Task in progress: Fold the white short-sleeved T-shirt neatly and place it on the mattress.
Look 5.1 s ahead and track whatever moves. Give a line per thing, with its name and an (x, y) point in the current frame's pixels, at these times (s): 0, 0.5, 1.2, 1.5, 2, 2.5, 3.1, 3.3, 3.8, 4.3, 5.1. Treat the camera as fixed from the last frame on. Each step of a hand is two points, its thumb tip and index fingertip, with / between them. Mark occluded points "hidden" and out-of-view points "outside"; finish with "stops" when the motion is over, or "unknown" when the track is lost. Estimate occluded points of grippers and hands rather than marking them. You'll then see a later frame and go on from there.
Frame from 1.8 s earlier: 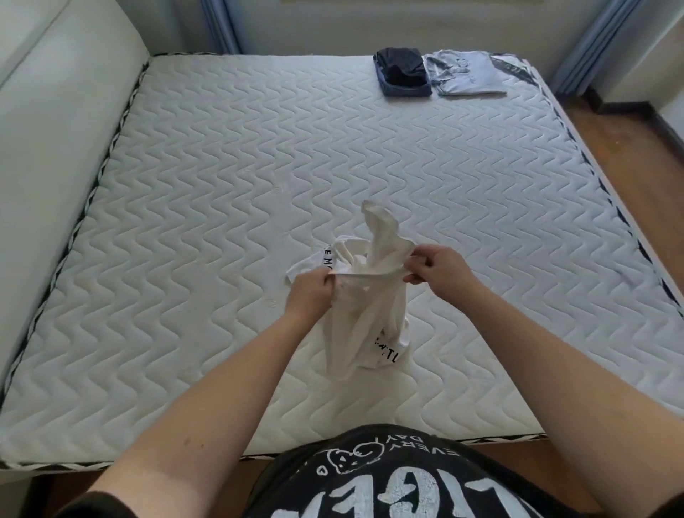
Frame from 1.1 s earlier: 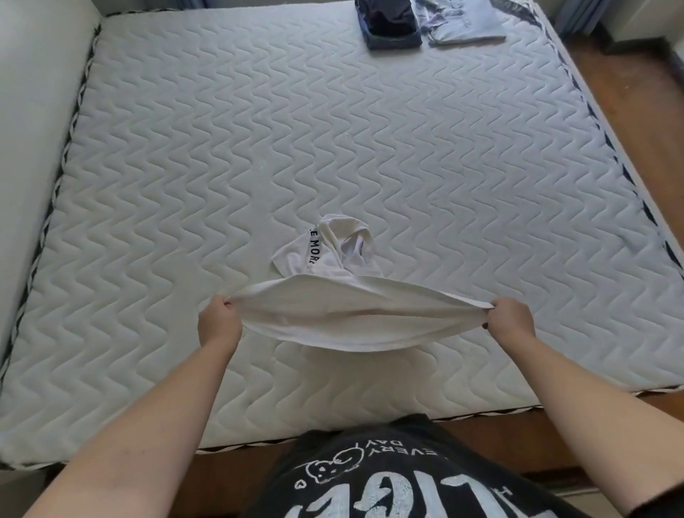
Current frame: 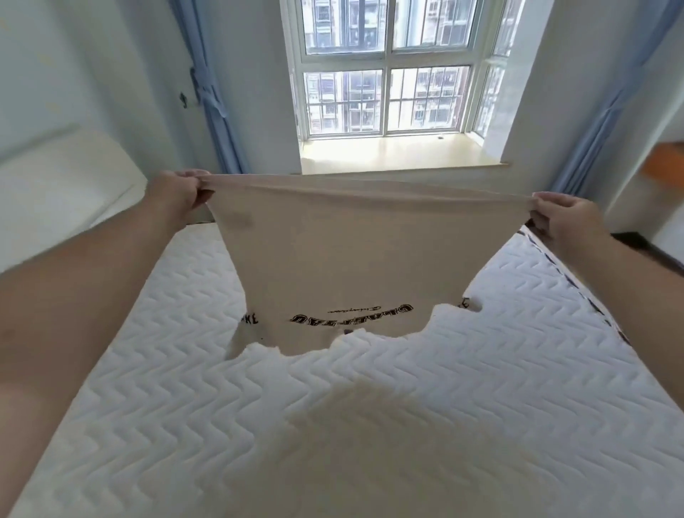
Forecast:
white short-sleeved T-shirt with black lettering: (358, 251) (356, 357) (366, 484) (369, 505) outside outside outside outside (355, 505) (337, 495) (339, 492)
left hand: (203, 183)/(208, 175) (227, 389)/(227, 385) outside outside outside outside outside/(283, 507) (293, 501)/(289, 471) (297, 483)/(295, 457) (283, 428)/(278, 410) (253, 449)/(244, 450)
right hand: (531, 203)/(530, 199) (514, 381)/(514, 375) outside outside outside outside (368, 512)/(370, 489) (337, 483)/(339, 460) (306, 425)/(309, 403) (306, 429)/(307, 405) (307, 432)/(305, 409)

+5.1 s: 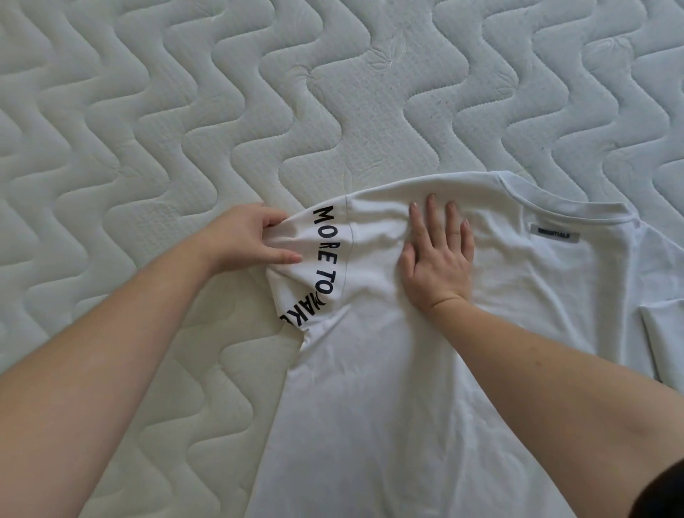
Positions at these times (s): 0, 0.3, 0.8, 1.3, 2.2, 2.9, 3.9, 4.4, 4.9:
white short-sleeved T-shirt with black lettering: (465, 395) (460, 403) (467, 397) (464, 395) (469, 403) (467, 401) (500, 412) (509, 418) (522, 418)
left hand: (308, 258)/(290, 246) (258, 280)/(255, 273) (218, 223)/(235, 256) (302, 340)/(275, 297) (342, 350)/(326, 308) (357, 280)/(350, 255) (522, 292)/(520, 247) (652, 391)/(683, 352) outside
right hand: (410, 247)/(418, 205) (411, 245)/(419, 204) (412, 246)/(419, 204) (410, 245)/(418, 205) (410, 243)/(416, 203) (404, 218)/(412, 172) (614, 307)/(640, 268) outside outside

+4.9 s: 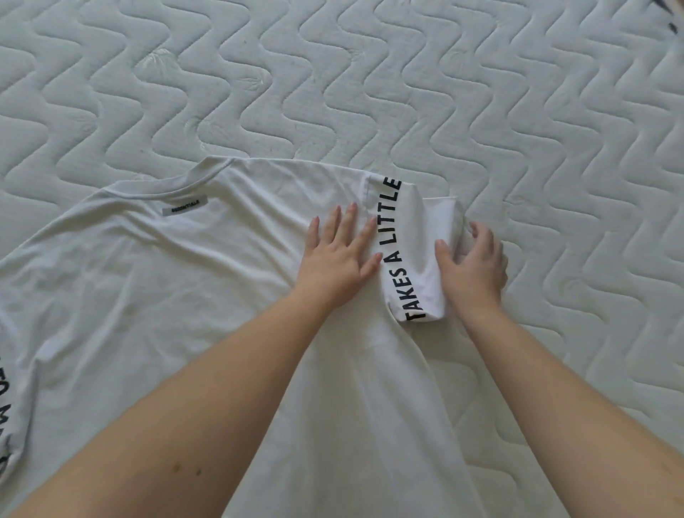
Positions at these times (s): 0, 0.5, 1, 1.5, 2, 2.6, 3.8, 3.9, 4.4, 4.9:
white short-sleeved T-shirt with black lettering: (251, 368) (245, 362) (249, 369) (249, 367) (236, 372) (255, 363) (259, 368) (261, 372) (207, 395) (190, 386)
left hand: (377, 251)/(371, 211) (370, 253)/(362, 213) (372, 256)/(373, 220) (373, 256)/(374, 222) (373, 258)/(373, 224) (352, 175)/(348, 163) (333, 182)/(332, 200) (320, 197)/(331, 217) (316, 192)/(318, 214) (219, 217)/(220, 226)
right hand: (439, 242)/(469, 227) (450, 227)/(472, 231) (406, 348)/(407, 300) (419, 303)/(417, 299) (386, 323)/(390, 308) (427, 237)/(442, 220) (445, 226)/(461, 226) (437, 230)/(451, 229) (265, 252)/(260, 250) (282, 323)/(290, 291)

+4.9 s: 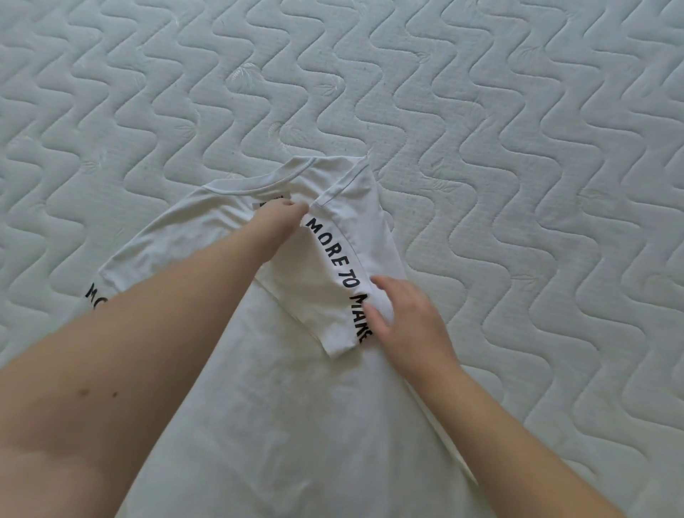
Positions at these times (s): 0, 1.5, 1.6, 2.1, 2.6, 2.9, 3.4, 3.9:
white short-sleeved T-shirt with black lettering: (283, 358) (309, 360) (287, 356) (289, 364) (289, 387) (292, 408) (289, 412) (296, 419)
left hand: (303, 210)/(303, 218) (380, 219)/(374, 213) (371, 271)/(365, 286) (446, 382)/(428, 369) (453, 456)/(449, 446) (452, 511)/(454, 481) outside outside
right hand: (366, 304)/(371, 276) (409, 376)/(434, 330) (408, 402)/(435, 347) (460, 477)/(477, 421) outside outside outside outside

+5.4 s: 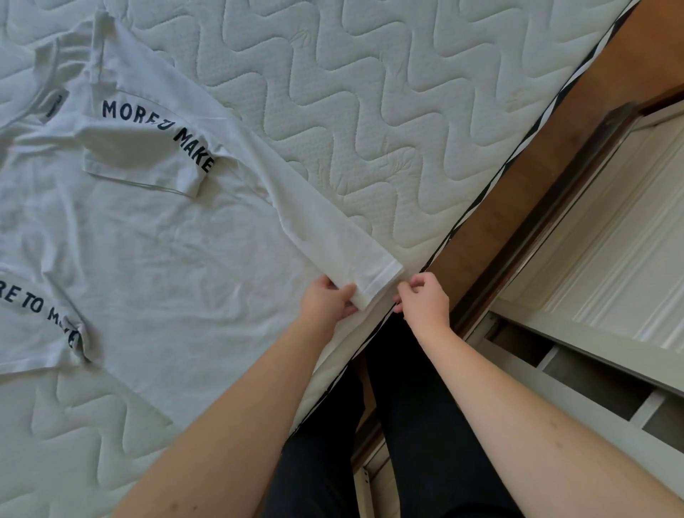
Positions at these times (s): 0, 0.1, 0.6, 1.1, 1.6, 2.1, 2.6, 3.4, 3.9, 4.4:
white short-sleeved T-shirt with black lettering: (182, 235) (180, 232) (178, 234) (174, 235) (161, 227) (158, 220) (162, 229) (164, 225) (166, 232) (172, 228)
left hand: (354, 287)/(348, 282) (353, 290)/(347, 290) (297, 224)/(299, 226) (319, 242)/(313, 246) (256, 192)/(266, 200) (248, 184)/(243, 190) (210, 177)/(208, 172) (106, 156)/(95, 146) (126, 177)/(101, 186) (101, 121)/(86, 137)
right hand: (405, 280)/(405, 283) (399, 272)/(390, 284) (395, 262)/(396, 281) (379, 282)/(386, 289) (304, 211)/(300, 208) (298, 195)/(296, 201) (261, 162)/(253, 153) (227, 151)/(208, 138) (195, 117)/(179, 111) (129, 82)/(114, 55)

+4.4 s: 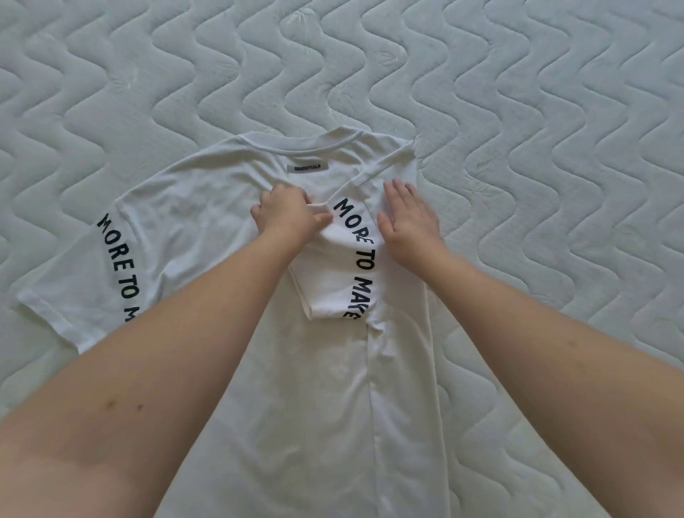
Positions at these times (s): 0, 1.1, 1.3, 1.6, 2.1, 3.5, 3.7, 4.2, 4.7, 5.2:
white short-sleeved T-shirt with black lettering: (294, 336) (286, 338) (283, 339) (280, 333) (280, 338) (281, 331) (284, 331) (287, 333) (290, 340) (292, 345)
left hand: (330, 210)/(305, 203) (309, 263)/(317, 247) (359, 316)/(372, 303) (405, 325)/(407, 320) (334, 311)/(335, 290) (386, 320)/(367, 273) (387, 322)/(369, 271) (387, 372)/(382, 385) (398, 475)/(390, 465) outside
right hand: (382, 211)/(390, 180) (384, 199)/(383, 176) (386, 184)/(371, 170) (390, 180)/(386, 170) (384, 183)/(392, 184) (381, 193)/(396, 156) (400, 254)/(406, 217) (417, 378)/(425, 380) (414, 456)/(421, 444) outside

